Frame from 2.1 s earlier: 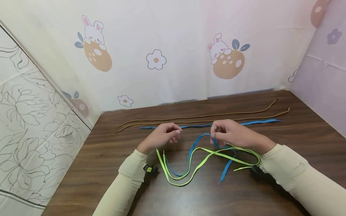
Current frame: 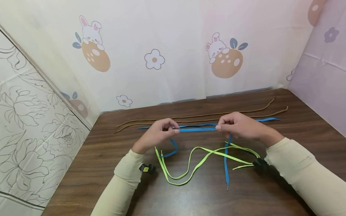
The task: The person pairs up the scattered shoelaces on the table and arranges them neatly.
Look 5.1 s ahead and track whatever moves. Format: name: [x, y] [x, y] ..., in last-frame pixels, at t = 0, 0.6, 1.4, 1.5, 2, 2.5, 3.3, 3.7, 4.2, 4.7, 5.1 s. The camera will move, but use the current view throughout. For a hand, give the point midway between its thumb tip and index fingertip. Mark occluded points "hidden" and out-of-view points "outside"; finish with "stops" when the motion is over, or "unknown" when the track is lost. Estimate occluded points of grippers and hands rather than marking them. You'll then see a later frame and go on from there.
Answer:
blue flat shoelace: [199, 130] [199, 126] [199, 120] [199, 120] [199, 116] [199, 115] [196, 110] [195, 109] [194, 109] [194, 113] [195, 117]
left hand: [183, 131] [180, 129] [175, 124] [174, 123] [172, 122] [170, 122] [160, 117] [154, 116] [146, 115] [145, 119] [145, 122]
right hand: [226, 131] [231, 128] [230, 119] [230, 118] [234, 111] [239, 107] [245, 102] [246, 102] [247, 102] [248, 104] [252, 107]

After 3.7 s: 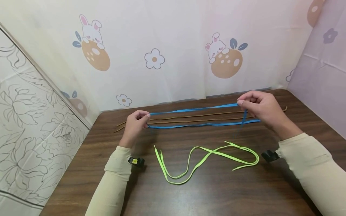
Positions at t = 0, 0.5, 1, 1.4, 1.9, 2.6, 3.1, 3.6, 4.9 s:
blue flat shoelace: [195, 109] [193, 109] [194, 113] [195, 117] [198, 120] [200, 124] [200, 126] [200, 127] [199, 129]
left hand: [154, 115] [146, 114] [145, 119] [144, 122] [145, 126] [145, 128] [144, 129] [143, 130] [139, 125]
right hand: [246, 102] [246, 102] [247, 104] [251, 107] [259, 110] [265, 116] [266, 120] [266, 122] [243, 123]

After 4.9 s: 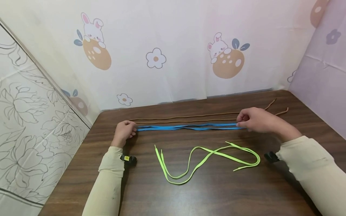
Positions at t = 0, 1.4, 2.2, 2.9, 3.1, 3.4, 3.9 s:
neon green shoelace: [203, 161] [203, 161] [202, 158] [200, 143] [199, 142] [199, 139] [198, 135]
left hand: [140, 124] [159, 125] [166, 128] [177, 132] [181, 134] [187, 137] [200, 141]
right hand: [245, 124] [229, 149] [229, 147] [222, 135] [220, 133] [219, 132] [216, 131]

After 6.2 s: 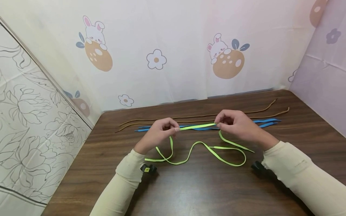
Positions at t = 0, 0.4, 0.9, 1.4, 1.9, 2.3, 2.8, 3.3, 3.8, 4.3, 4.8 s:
neon green shoelace: [197, 127] [196, 125] [195, 123] [194, 122] [194, 120] [194, 118] [195, 117] [197, 119] [199, 118] [200, 120] [201, 120]
left hand: [184, 131] [181, 129] [176, 126] [171, 121] [166, 120] [165, 120] [163, 119] [160, 120] stops
right hand: [223, 125] [223, 124] [225, 121] [227, 121] [229, 119] [233, 114] [237, 112] [241, 110] [248, 107] [253, 109] [258, 112]

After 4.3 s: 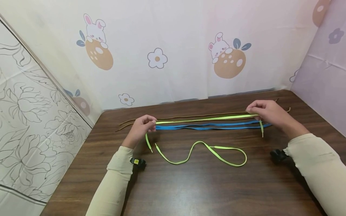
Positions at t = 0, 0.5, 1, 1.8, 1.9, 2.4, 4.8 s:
neon green shoelace: [201, 119] [202, 119] [203, 123] [202, 129] [202, 129] [202, 133] [206, 137]
left hand: [160, 121] [160, 122] [159, 123] [155, 128] [154, 129] [151, 134] [149, 136]
right hand: [254, 109] [259, 112] [266, 116] [269, 122] [270, 123] [267, 126] [275, 126]

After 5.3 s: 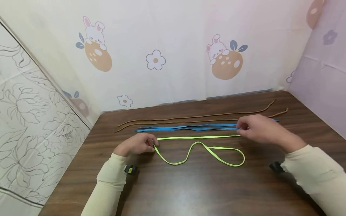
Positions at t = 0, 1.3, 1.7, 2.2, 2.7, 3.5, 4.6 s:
right hand: [243, 133] [229, 149] [228, 148] [227, 147] [231, 148] [234, 147] [241, 148]

